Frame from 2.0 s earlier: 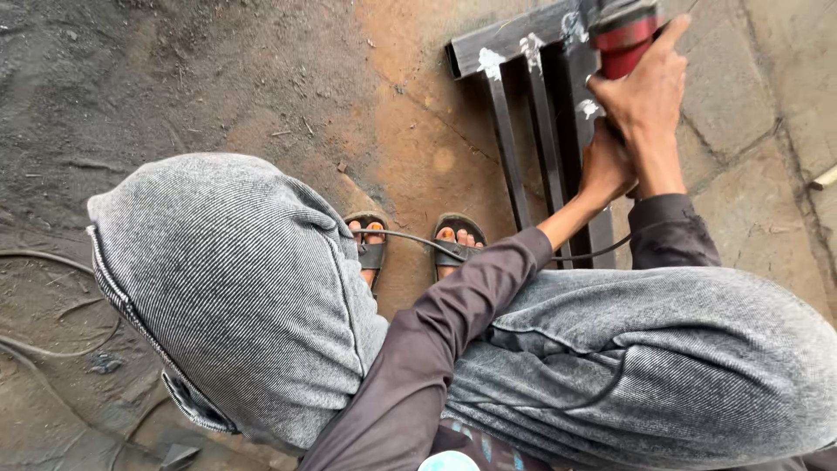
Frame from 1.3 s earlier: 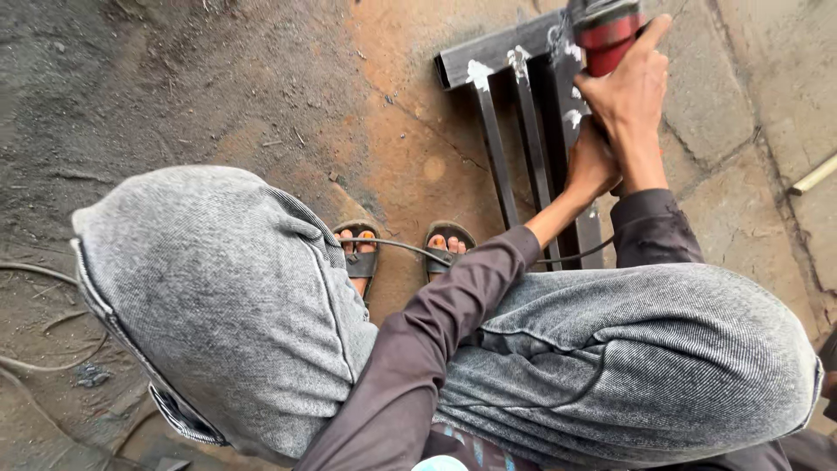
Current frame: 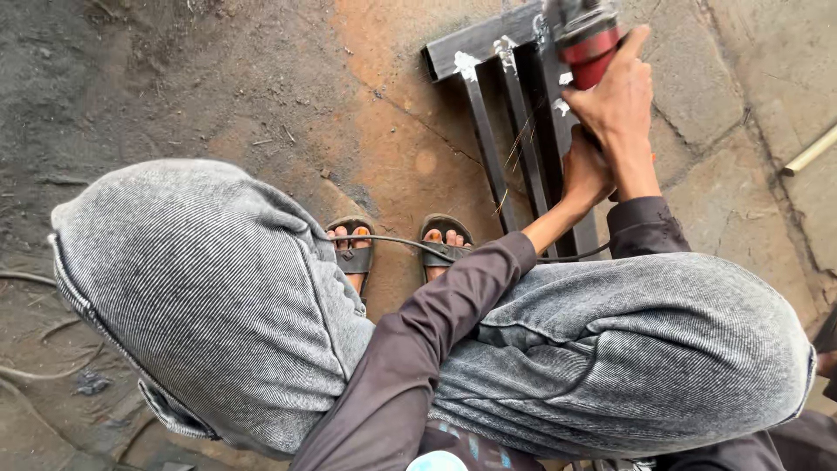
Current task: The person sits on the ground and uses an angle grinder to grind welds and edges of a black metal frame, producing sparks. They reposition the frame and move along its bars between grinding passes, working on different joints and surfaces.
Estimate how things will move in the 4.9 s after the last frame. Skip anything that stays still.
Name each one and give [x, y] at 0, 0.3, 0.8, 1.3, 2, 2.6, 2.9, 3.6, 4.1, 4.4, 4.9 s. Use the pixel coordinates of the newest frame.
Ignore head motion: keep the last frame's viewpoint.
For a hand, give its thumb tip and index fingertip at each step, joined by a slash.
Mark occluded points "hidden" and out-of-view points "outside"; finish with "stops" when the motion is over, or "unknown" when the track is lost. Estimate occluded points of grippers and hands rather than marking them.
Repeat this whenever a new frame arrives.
red angle grinder: [592, 72] [592, 77] [590, 87] [587, 85] [578, 75] [573, 67] [578, 61] [624, 86] [597, 82] [584, 70] [588, 55]
left hand: [637, 143]/[590, 127] [640, 143]/[591, 128] [654, 162]/[594, 136] [652, 160]/[601, 137] [641, 152]/[582, 123] [636, 151]/[588, 120] [633, 132]/[582, 106] [666, 168]/[592, 121] [647, 149]/[580, 118] [629, 132]/[572, 110] [633, 120]/[579, 94]
right hand: [568, 88]/[629, 39] [572, 90]/[637, 36] [566, 97]/[636, 45] [564, 97]/[628, 50] [554, 91]/[612, 45] [551, 81]/[615, 28] [554, 68]/[631, 8] [593, 93]/[659, 60] [567, 93]/[611, 75] [558, 80]/[599, 55] [561, 62]/[607, 32]

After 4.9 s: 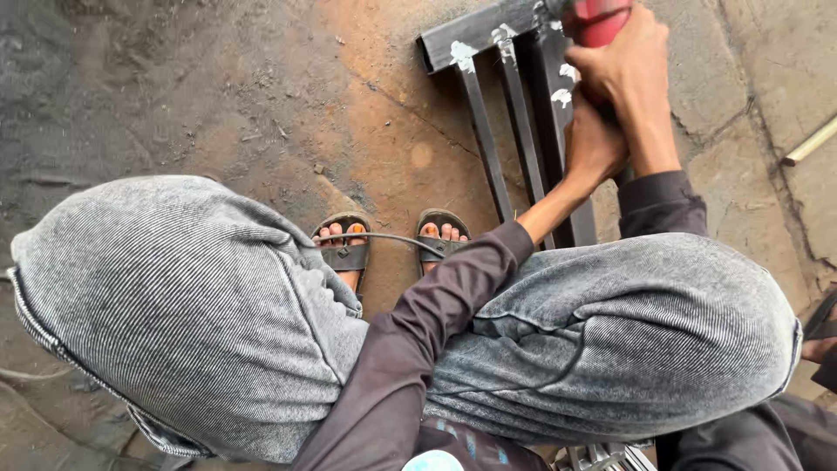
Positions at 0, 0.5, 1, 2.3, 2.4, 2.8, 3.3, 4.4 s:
red angle grinder: [600, 37] [594, 14] [594, 20] [595, 69] [594, 73] [582, 77] [574, 60] [609, 38]
left hand: [645, 105]/[589, 77] [642, 94]/[590, 63] [630, 102]/[568, 70] [642, 141]/[585, 125] [648, 145]/[587, 127] [634, 141]/[575, 122] [621, 127]/[567, 109] [643, 115]/[583, 88]
right hand: [572, 43]/[621, 12] [558, 13]/outside [556, 22]/[611, 15] [566, 90]/[624, 56] [567, 94]/[624, 60] [558, 93]/[612, 56] [549, 82]/[603, 25] [573, 48]/[635, 17]

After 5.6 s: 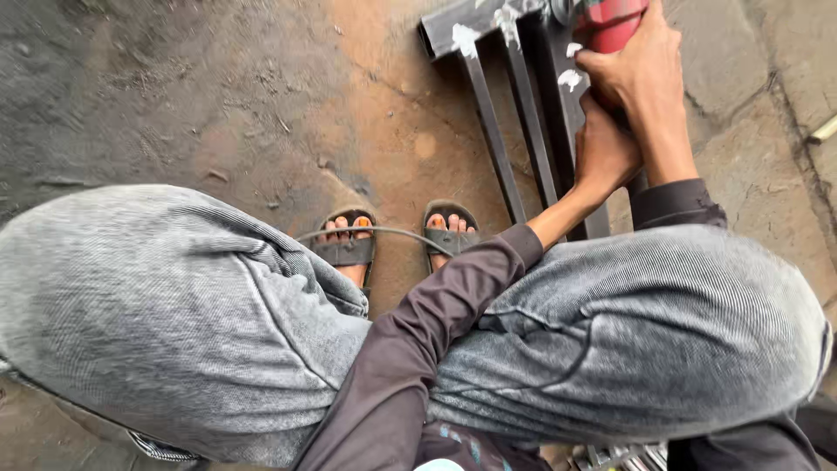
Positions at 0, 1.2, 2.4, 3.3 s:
red angle grinder: [613, 35] [597, 60] [561, 73] [710, 106]
left hand: [657, 112]/[591, 91] [649, 132]/[587, 107] [621, 142]/[558, 122] [681, 223]/[680, 103]
right hand: [582, 54]/[639, 2] [573, 81]/[629, 45] [541, 101]/[593, 53] [709, 75]/[711, 67]

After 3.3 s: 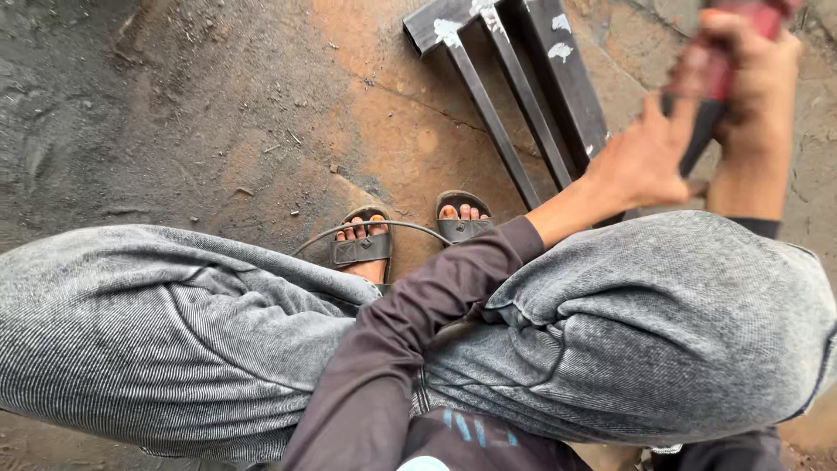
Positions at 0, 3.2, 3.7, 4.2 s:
red angle grinder: [722, 59] hidden hidden [273, 65]
black welded metal frame: [547, 137] [543, 254] [524, 243] [519, 248]
left hand: [710, 186]/[684, 61] [375, 67]/[365, 65] unknown
right hand: [716, 28]/[720, 21] [477, 200]/[490, 198] [462, 252]/[490, 236] [468, 245]/[489, 251]

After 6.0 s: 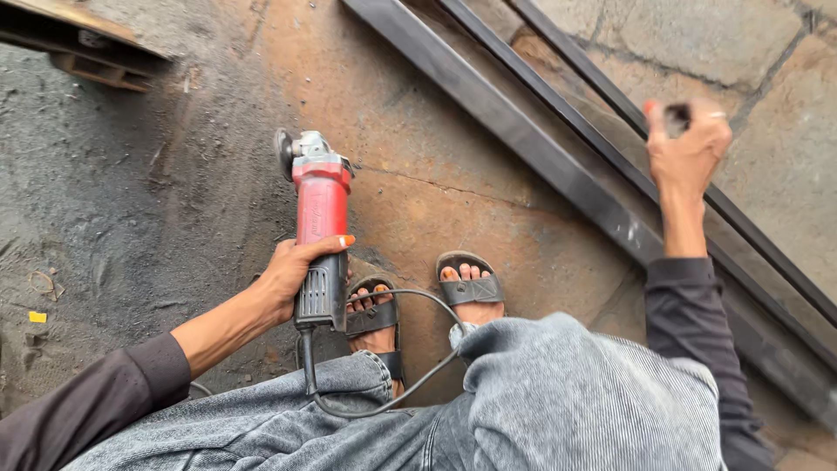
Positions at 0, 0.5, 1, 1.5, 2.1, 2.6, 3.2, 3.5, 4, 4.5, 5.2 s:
red angle grinder: [320, 222] [317, 210] [288, 208] [298, 208] [326, 231] [354, 169] [440, 117] [434, 102] [471, 95] [555, 104] [568, 185]
black welded metal frame: [615, 157] [606, 170] [590, 158] [591, 163] [650, 208] [625, 196] stops
left hand: [345, 241]/[344, 252] [334, 236]/[332, 244] [299, 231]/[300, 246] [307, 233]/[306, 242] [348, 255]/[343, 268] [383, 195]/[375, 202] [455, 65]/[474, 50] [454, 85]/[481, 68] [498, 117]/[520, 113] [565, 199]/[574, 166] [606, 261]/[614, 242]
right hand: [642, 110]/[665, 108] [516, 209]/[570, 163] [474, 126]/[494, 100] [458, 126]/[478, 93] [516, 183]/[541, 146] [500, 215]/[535, 155] [425, 216]/[438, 153] [439, 219]/[443, 171] [572, 157]/[523, 122] [534, 105]/[519, 100] [544, 217]/[569, 181]

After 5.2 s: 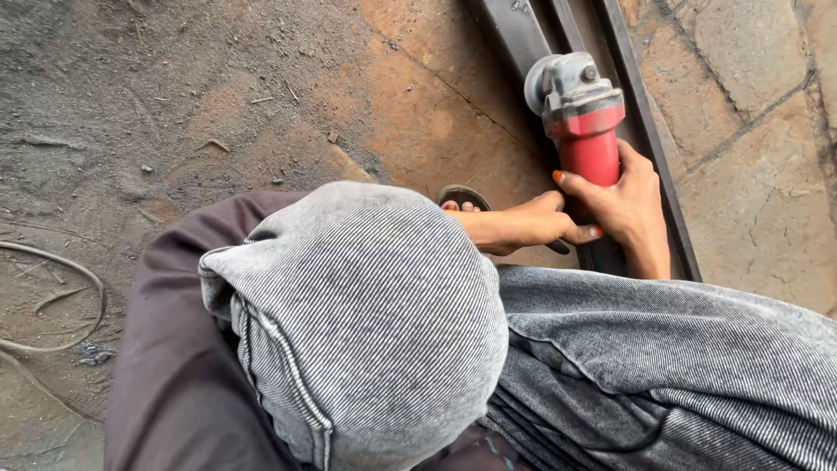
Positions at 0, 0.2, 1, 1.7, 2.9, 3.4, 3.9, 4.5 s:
red angle grinder: [588, 154] [589, 147] [585, 108] [574, 58] [582, 55] [570, 64] [546, 54] [580, 64]
left hand: [599, 235]/[597, 219] [605, 225]/[594, 213] [607, 203]/[604, 168] [613, 173]/[572, 107] [614, 180]/[571, 114] [610, 177]/[562, 106] [592, 169]/[575, 102] [609, 187]/[570, 119]
right hand: [562, 179]/[590, 151] [564, 167]/[593, 141] [557, 127]/[591, 103] [546, 74]/[593, 46] [547, 79]/[593, 52] [536, 85]/[578, 54] [517, 79]/[563, 46] [549, 85]/[593, 58]

